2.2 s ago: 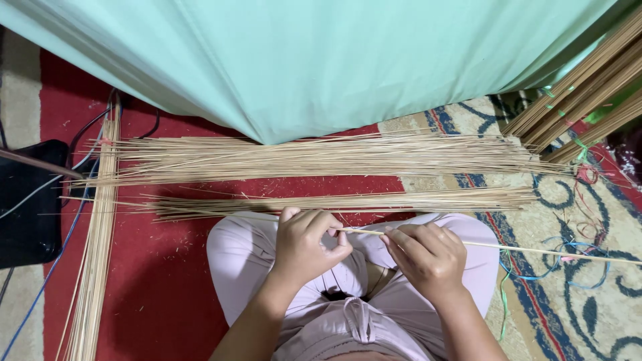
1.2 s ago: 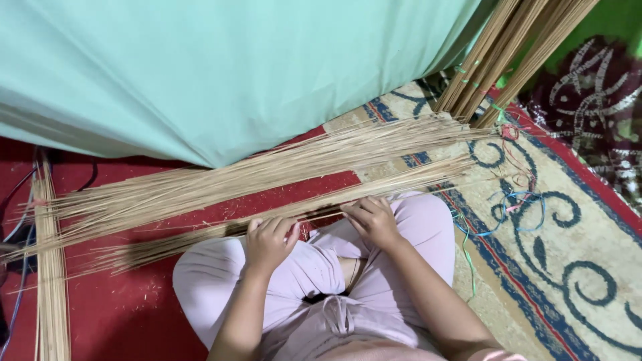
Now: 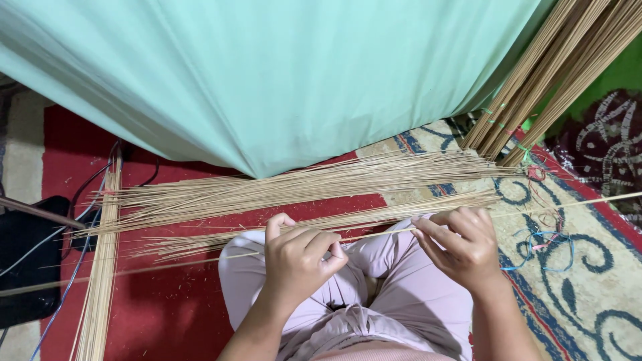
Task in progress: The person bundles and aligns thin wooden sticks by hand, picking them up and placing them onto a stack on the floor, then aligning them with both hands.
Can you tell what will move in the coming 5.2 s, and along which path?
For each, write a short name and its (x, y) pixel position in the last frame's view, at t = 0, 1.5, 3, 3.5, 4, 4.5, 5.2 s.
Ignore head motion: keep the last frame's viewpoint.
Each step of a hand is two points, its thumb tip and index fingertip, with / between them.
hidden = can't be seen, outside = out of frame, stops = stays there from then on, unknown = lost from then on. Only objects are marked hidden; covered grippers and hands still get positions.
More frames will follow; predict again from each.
left hand: (323, 238)/(329, 252) (345, 241)/(343, 242) (332, 245)/(330, 260) (336, 246)/(330, 260) (339, 244)/(332, 255) (331, 249)/(336, 256) (331, 239)/(336, 239)

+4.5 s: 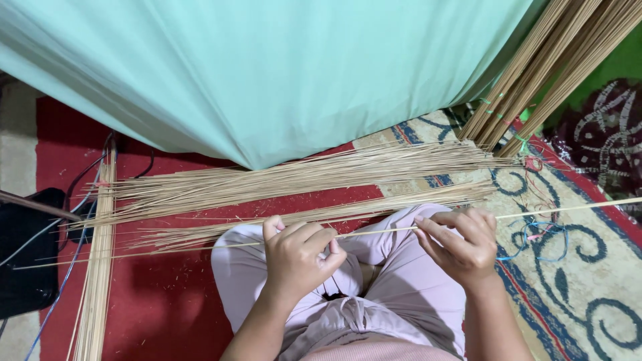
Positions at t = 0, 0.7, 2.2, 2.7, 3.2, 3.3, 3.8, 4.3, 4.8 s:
thin wooden stick: (351, 235) (355, 229) (363, 224) (354, 226) (353, 228) (353, 229) (365, 219) (372, 223) (361, 232)
left hand: (325, 240)/(331, 247) (326, 230)/(331, 230) (328, 227)/(331, 239) (339, 231)/(340, 232) (329, 231)/(335, 239) (338, 227)/(335, 239) (316, 225)/(315, 225) (327, 224)/(332, 222) (348, 232)/(351, 231)
right hand: (416, 226)/(418, 220) (420, 218)/(418, 218) (411, 220)/(413, 214) (420, 222)/(418, 221) (416, 225)/(418, 221) (415, 224)/(417, 220) (445, 212)/(443, 208) (409, 222)/(405, 219) (384, 230)/(380, 223)

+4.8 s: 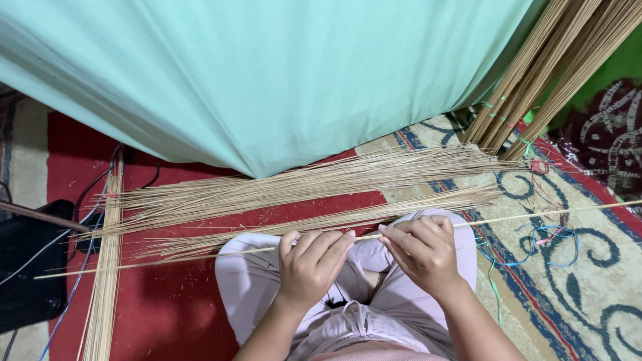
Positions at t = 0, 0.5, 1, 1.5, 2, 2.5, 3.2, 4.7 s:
thin wooden stick: (361, 238) (359, 230) (332, 229) (359, 217) (366, 222) (353, 206) hidden hidden
left hand: (349, 238)/(351, 237) (312, 235)/(314, 237) (305, 235)/(300, 231) (192, 239)/(196, 255) (335, 236)/(330, 219) (299, 218)/(289, 220) (311, 214)/(304, 214) (329, 115)/(334, 115)
right hand: (384, 236)/(381, 228) (425, 224)/(428, 218) (426, 217)/(426, 217) (478, 209)/(483, 207) (343, 231)/(339, 226) (381, 201)/(378, 202) (388, 204)/(389, 203) (412, 174)/(422, 165)

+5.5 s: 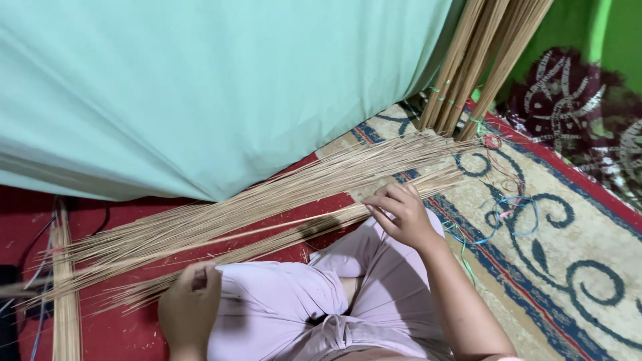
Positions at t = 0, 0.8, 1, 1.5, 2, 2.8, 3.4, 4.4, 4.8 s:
thin wooden stick: (206, 244) (246, 259) (244, 258) (187, 307) (191, 295) (175, 288) (174, 292) (174, 295) (177, 290)
left hand: (211, 269)/(215, 270) (214, 276)/(216, 266) (232, 275)/(232, 271) (312, 254)/(312, 250) (328, 247)/(319, 249) (325, 256)/(311, 267) (320, 260)/(310, 267) (314, 259)/(316, 261) (316, 263)/(316, 261)
right hand: (370, 208)/(363, 202) (395, 213)/(394, 205) (388, 217)/(387, 211) (362, 232)/(359, 230) (360, 238)/(357, 235) (356, 242)/(353, 240) stops

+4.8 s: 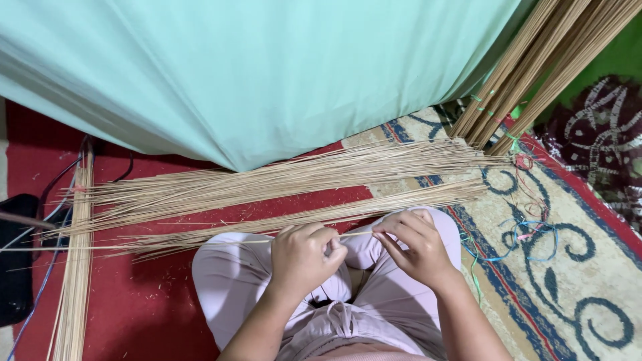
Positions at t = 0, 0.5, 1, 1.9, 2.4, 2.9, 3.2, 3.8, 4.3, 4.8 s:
thin wooden stick: (196, 244) (195, 245) (190, 245) (183, 245) (182, 249) (177, 250) (178, 265) (228, 250) (294, 237) (313, 236)
left hand: (332, 245)/(333, 243) (331, 241)/(332, 238) (320, 241)/(328, 242) (325, 246)/(313, 254) (310, 240)/(316, 238) (334, 244)/(323, 234) (327, 239)/(325, 239) (315, 244)/(317, 240) (315, 240)/(311, 239) (296, 236)/(294, 246)
right hand: (376, 234)/(374, 232) (375, 233)/(374, 233) (377, 235)/(375, 231) (376, 233)/(375, 233) (379, 233)/(377, 232) (373, 232)/(374, 231) (381, 228)/(381, 229) (368, 234)/(355, 232) (360, 240)/(353, 239) (354, 237)/(344, 228)

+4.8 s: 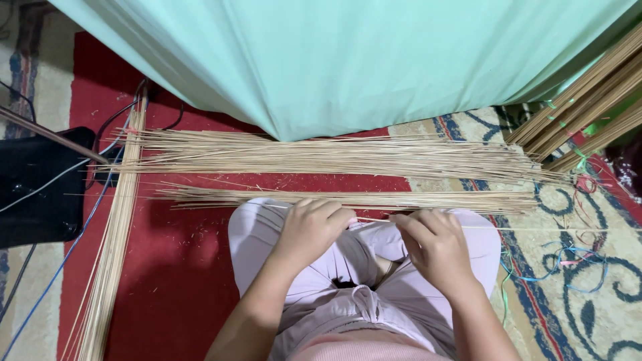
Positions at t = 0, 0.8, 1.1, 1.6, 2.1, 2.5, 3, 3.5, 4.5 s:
thin wooden stick: (361, 219) (377, 211) (369, 180) (347, 196) hidden hidden hidden hidden hidden
thin wooden stick: hidden hidden hidden hidden hidden hidden hidden (364, 155) (302, 199)
left hand: (344, 214)/(342, 224) (351, 208)/(346, 209) (296, 174)/(291, 176) (315, 199)/(314, 202) (331, 207)/(337, 196) (331, 176)/(330, 173) (332, 184)/(329, 169) (336, 158)/(336, 156) (280, 204)/(276, 201)
right hand: (402, 228)/(394, 216) (401, 216)/(396, 213) (442, 196)/(438, 191) (405, 200)/(402, 198) (398, 211)/(393, 194) (406, 182)/(405, 174) (396, 174)/(398, 174) (401, 163)/(403, 162) (486, 207)/(499, 198)

